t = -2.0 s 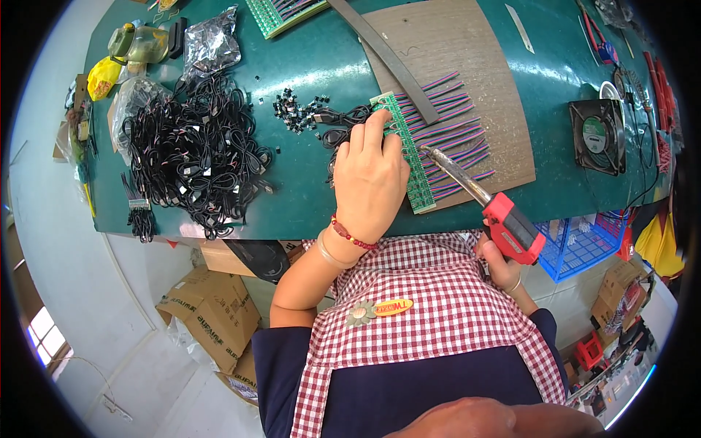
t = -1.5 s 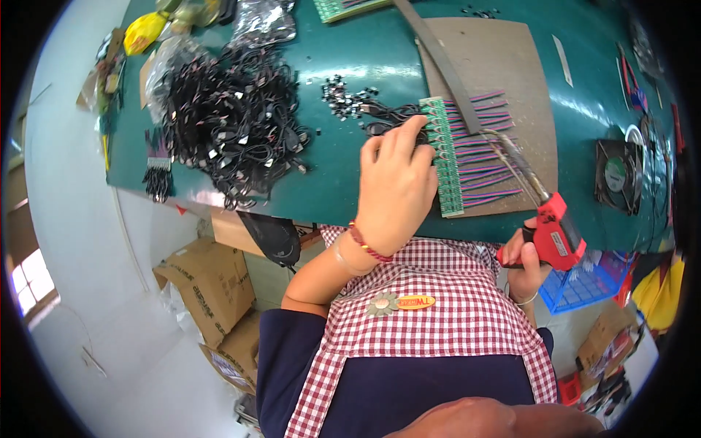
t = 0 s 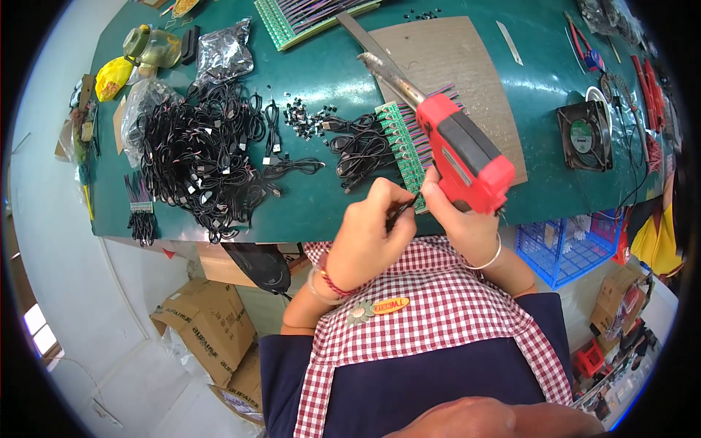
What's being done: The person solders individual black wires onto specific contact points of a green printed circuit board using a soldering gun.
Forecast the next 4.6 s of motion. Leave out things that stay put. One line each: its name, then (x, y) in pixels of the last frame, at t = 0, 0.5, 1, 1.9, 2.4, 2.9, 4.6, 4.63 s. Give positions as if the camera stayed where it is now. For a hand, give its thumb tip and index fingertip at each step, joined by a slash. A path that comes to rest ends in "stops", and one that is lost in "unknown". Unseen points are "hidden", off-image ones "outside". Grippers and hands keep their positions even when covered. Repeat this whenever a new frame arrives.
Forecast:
red soldering gun: (451, 137) (467, 124) (452, 134) (486, 134) (503, 207) (497, 212) (496, 222) (496, 222)
coiled black USB cable: (396, 211) (390, 197) (392, 199) (385, 173) (380, 152) (380, 151) hidden hidden
left hand: (408, 208)/(406, 194) (411, 189)/(406, 186) (413, 194)/(408, 190) (402, 179)/(404, 170) (393, 166)/(395, 159) stops
right hand: (422, 192)/(424, 178) (442, 174)/(446, 161) (431, 187)/(433, 177) (461, 181)/(464, 151) (490, 237)/(487, 218) (484, 241)/(483, 225) (482, 250)/(482, 230) (482, 250)/(480, 231)

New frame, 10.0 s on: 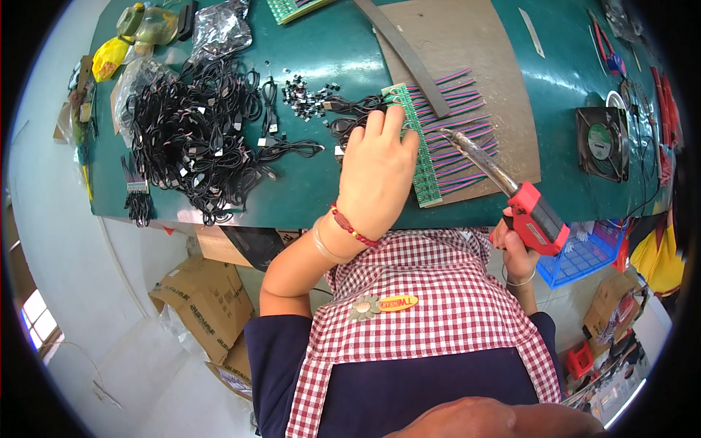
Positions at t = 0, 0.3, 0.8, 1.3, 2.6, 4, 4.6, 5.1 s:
red soldering gun: (529, 210) (547, 202) (524, 155) (479, 136) (486, 137) (488, 140) (483, 159) (479, 177)
coiled black USB cable: (291, 148) (295, 148) (395, 191) (425, 213) (419, 199) (415, 203) stops
left hand: (403, 158)/(403, 146) (326, 155)/(321, 136) (403, 194)/(390, 188) (427, 203)/(431, 195) (439, 197)/(432, 188) (435, 187)/(431, 187) (440, 202)/(437, 205) (441, 210)/(437, 213)
right hand: (507, 235)/(507, 207) (523, 225)/(521, 199) (460, 205)/(482, 159) (455, 207)/(459, 164) (451, 188)/(454, 178) (453, 198)/(463, 156) (451, 206)/(455, 188) (451, 213)/(460, 182)

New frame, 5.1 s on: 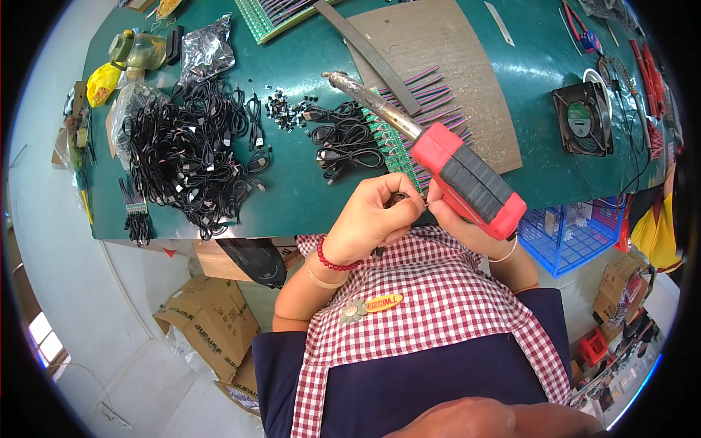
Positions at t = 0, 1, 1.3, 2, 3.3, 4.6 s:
red soldering gun: (453, 166) (459, 127) (457, 126) (443, 136) (496, 213) (491, 218)
coiled black USB cable: (395, 204) (405, 200) (403, 200) (403, 201) (360, 165) (358, 163)
left hand: (419, 203)/(416, 207) (409, 189)/(413, 186) (408, 187)/(410, 183) (412, 192)/(415, 186) (386, 168)/(386, 166) (389, 168)/(387, 162)
right hand: (431, 205)/(434, 174) (432, 188)/(438, 146) (432, 188)/(437, 148) (432, 187)/(432, 174) (482, 242)/(480, 217) (471, 247)/(473, 236)

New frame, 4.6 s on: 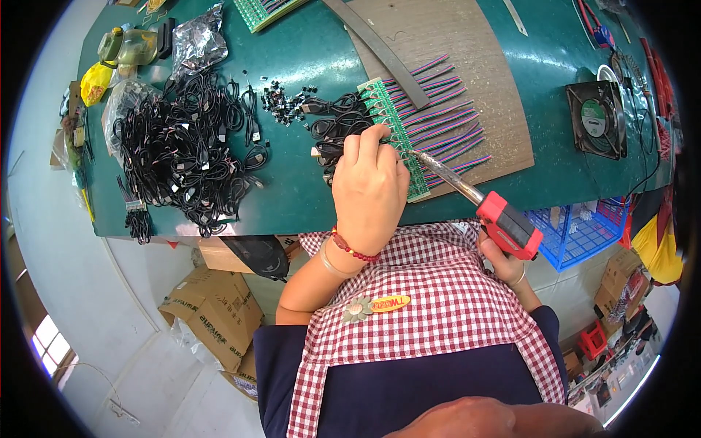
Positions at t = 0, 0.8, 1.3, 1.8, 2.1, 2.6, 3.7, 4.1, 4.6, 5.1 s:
red soldering gun: (498, 216) (502, 216) (498, 216) (502, 218) (500, 220) (504, 222) (496, 221) (507, 220) (496, 223) (535, 217)
right hand: (478, 245)/(479, 233) (481, 243)/(482, 233) (479, 244)/(481, 233) (481, 245)/(482, 233) (480, 248)/(481, 236) (480, 249)/(481, 239) (479, 249)/(480, 240) (486, 247)/(485, 238) (478, 250)/(479, 239) (508, 240)/(509, 218)

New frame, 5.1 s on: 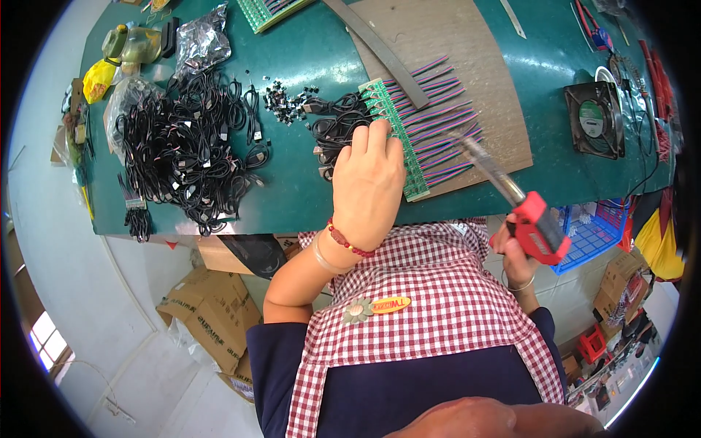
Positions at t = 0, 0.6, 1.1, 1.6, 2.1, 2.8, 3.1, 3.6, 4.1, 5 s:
red soldering gun: (533, 219) (642, 165) (649, 178) (608, 166) (450, 136) (433, 142) (474, 116) (468, 152) (489, 132) (456, 133)
coiled black USB cable: (355, 163) (354, 175) (353, 185) (353, 185) (353, 185) (353, 185) (353, 185) (353, 185) hidden hidden
coiled black USB cable: (254, 159) (250, 160) (248, 161) (269, 169) (332, 195) (383, 209) (368, 198) (385, 206) (385, 202) (391, 204)
left hand: (394, 161)/(393, 154) (381, 166)/(381, 157) (262, 158)/(255, 153) (274, 150)/(283, 146) (326, 178)/(334, 164) (406, 208)/(395, 193) (396, 194)/(392, 193) (419, 203)/(412, 205) (412, 194)/(400, 190) (414, 196)/(406, 191)
right hand: (506, 242)/(507, 220) (634, 171)/(633, 165) (628, 189)/(626, 159) (571, 187)/(571, 144) (412, 193)/(411, 187) (421, 198)/(426, 173) (440, 180)/(438, 160) (431, 196)/(432, 167) (439, 186)/(450, 147) (431, 192)/(440, 147)

